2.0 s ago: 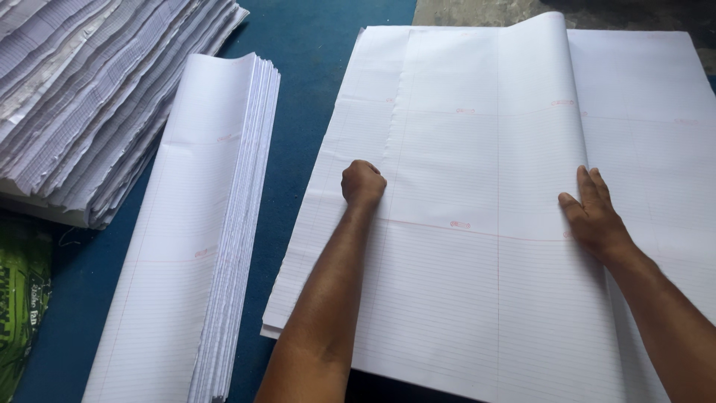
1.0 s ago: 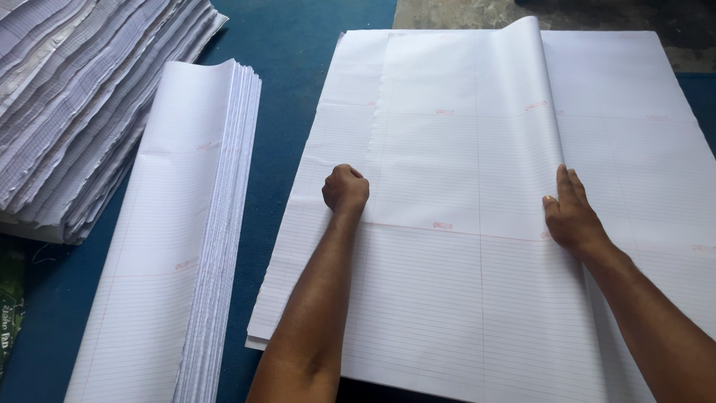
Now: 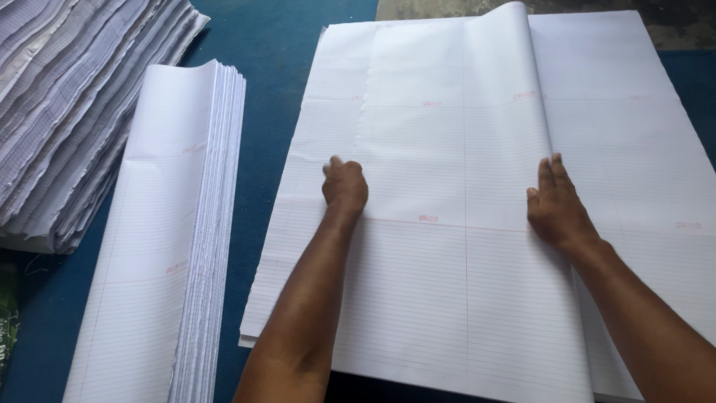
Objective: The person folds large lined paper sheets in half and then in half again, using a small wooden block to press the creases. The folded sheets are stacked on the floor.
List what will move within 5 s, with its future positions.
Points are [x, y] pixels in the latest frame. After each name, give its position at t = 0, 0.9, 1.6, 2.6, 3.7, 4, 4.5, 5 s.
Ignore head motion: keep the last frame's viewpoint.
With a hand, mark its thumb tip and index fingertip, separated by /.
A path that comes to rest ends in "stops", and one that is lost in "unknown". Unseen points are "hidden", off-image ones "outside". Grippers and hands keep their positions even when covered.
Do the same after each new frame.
small dark wooden block: hidden hidden hidden hidden [601, 196] [600, 198] [576, 148] [549, 174]
left hand: [354, 172]/[354, 176] [412, 187]/[383, 163] [411, 184]/[384, 160] [413, 182]/[385, 162] [413, 181]/[394, 146] [411, 178]/[390, 156] [411, 178]/[403, 144] [424, 177]/[404, 140]
right hand: [530, 191]/[546, 161] [541, 192]/[545, 172] outside outside [580, 170]/[589, 156] [596, 199]/[608, 177] [579, 155]/[567, 134] [540, 184]/[531, 165]

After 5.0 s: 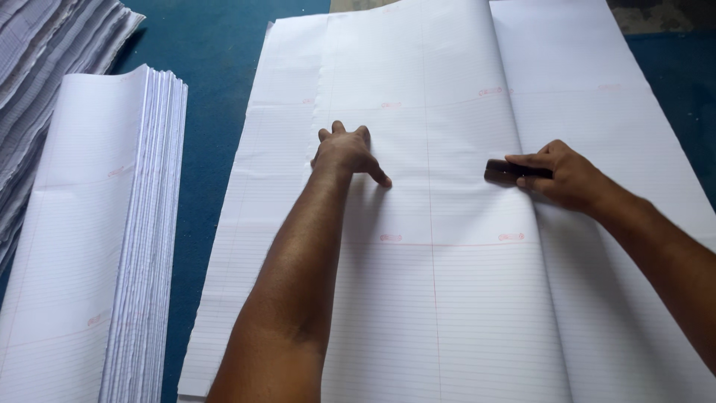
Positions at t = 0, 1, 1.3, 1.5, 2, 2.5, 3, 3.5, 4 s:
large lined paper sheets: [425, 210] [421, 197] [421, 193] [422, 190] [422, 181] [421, 167] [416, 153] [417, 148] [418, 144]
small dark wooden block: [526, 175] [514, 118] [510, 101] [511, 96] [508, 76] [498, 55] [496, 34] [494, 18] [500, 17]
right hand: [517, 186]/[506, 165] [504, 130]/[500, 108] [500, 112]/[498, 92] [503, 106]/[500, 87] [499, 85]/[499, 68] [492, 64]/[491, 47] [490, 42]/[494, 25] [489, 28]/[498, 10] [495, 24]/[506, 6]

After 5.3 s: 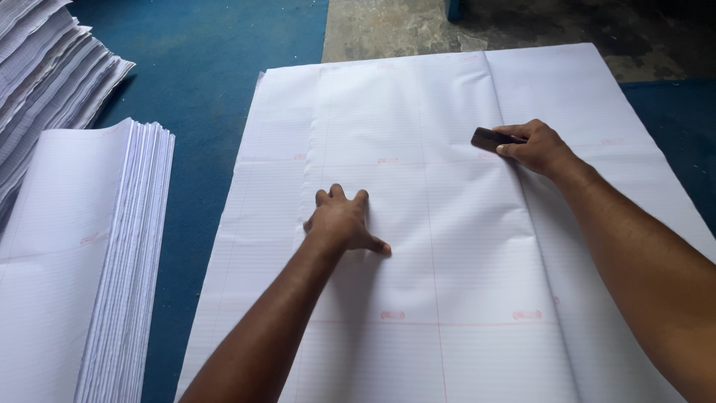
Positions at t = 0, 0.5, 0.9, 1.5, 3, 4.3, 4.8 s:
large lined paper sheets: [420, 252] [416, 254] [417, 256] [419, 258] [413, 273] [417, 275] [406, 287]
small dark wooden block: [502, 142] [508, 171] [517, 196] [528, 245] [533, 261] [563, 362] [557, 363]
left hand: [391, 257]/[361, 201] [387, 252]/[357, 194] [390, 248]/[356, 192] [388, 247]/[353, 197] [293, 320]/[276, 319] [291, 325]/[270, 337] [283, 390]/[252, 393]
right hand: [497, 151]/[494, 133] [501, 181]/[497, 160] [508, 205]/[503, 185] [519, 255]/[510, 231] [522, 272]/[517, 245] [552, 379]/[545, 340] [548, 381]/[540, 342]

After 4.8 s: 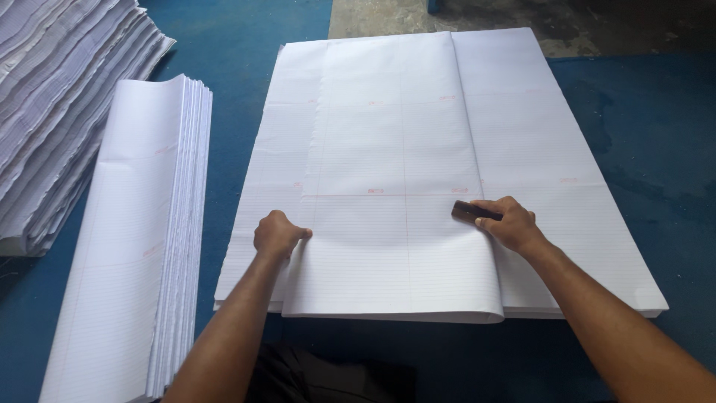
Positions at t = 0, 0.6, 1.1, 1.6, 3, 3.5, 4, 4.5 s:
small dark wooden block: [482, 215] [487, 244] [491, 257] [498, 261] [489, 214] [492, 252] [495, 281] [496, 286]
right hand: [475, 224]/[474, 207] [480, 254]/[475, 235] [484, 269]/[477, 248] [476, 281]/[499, 240] [483, 217]/[488, 214] [483, 256]/[487, 253] [487, 287]/[490, 283] [488, 290]/[490, 285]

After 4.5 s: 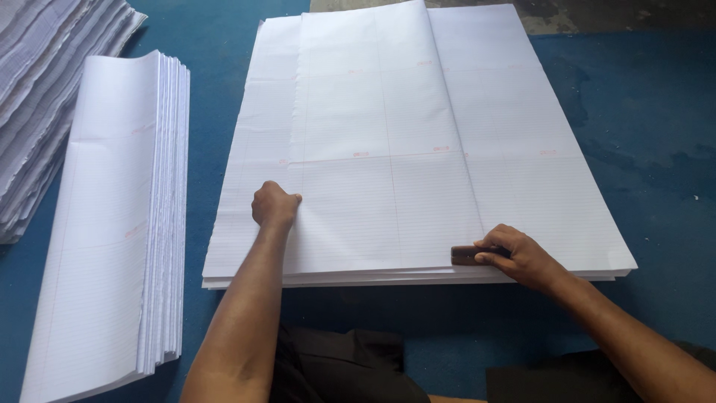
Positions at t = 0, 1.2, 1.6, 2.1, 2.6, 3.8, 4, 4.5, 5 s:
large lined paper sheets: [378, 137] [383, 137] [383, 136] [384, 137] [403, 146] [397, 154] [394, 155] [386, 154] [381, 156]
small dark wooden block: [483, 256] [561, 211] [527, 185] stops
left hand: [299, 197]/[284, 202] [296, 189]/[282, 197] [298, 147]/[283, 150] [299, 134]/[293, 139] [311, 141]/[308, 144] [331, 148]/[329, 151] stops
right hand: [476, 258]/[478, 254] [537, 181]/[545, 175] [479, 130]/[493, 122] [453, 113]/[465, 107] [464, 122]/[466, 119] [437, 126]/[443, 103] [427, 124]/[440, 107] [387, 142]/[405, 110] [374, 145]/[395, 109]

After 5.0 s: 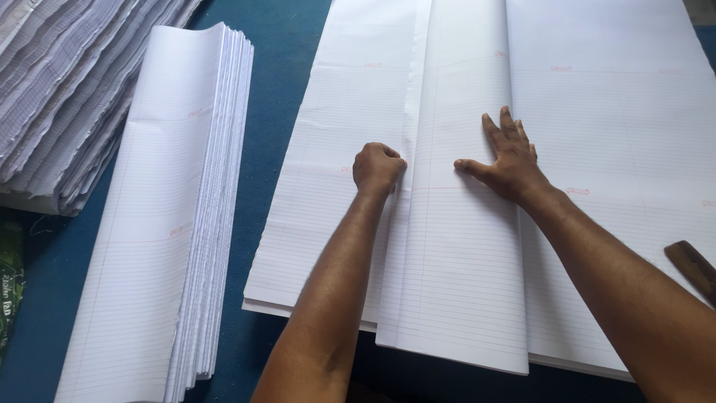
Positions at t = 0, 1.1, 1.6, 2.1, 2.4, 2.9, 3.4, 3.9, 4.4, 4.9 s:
left hand: [401, 164]/[398, 162] [410, 159]/[401, 161] [408, 157]/[402, 160] [408, 156]/[402, 161] [409, 155]/[402, 160] [407, 154]/[400, 160] [402, 155]/[395, 158] [401, 158]/[393, 160] [399, 159]/[395, 157] [414, 148]/[422, 146]
right hand: [455, 166]/[488, 118] [482, 143]/[499, 117] [478, 144]/[499, 117] [477, 146]/[498, 119] [480, 148]/[500, 120] [475, 146]/[496, 118] [473, 147]/[496, 119] stops

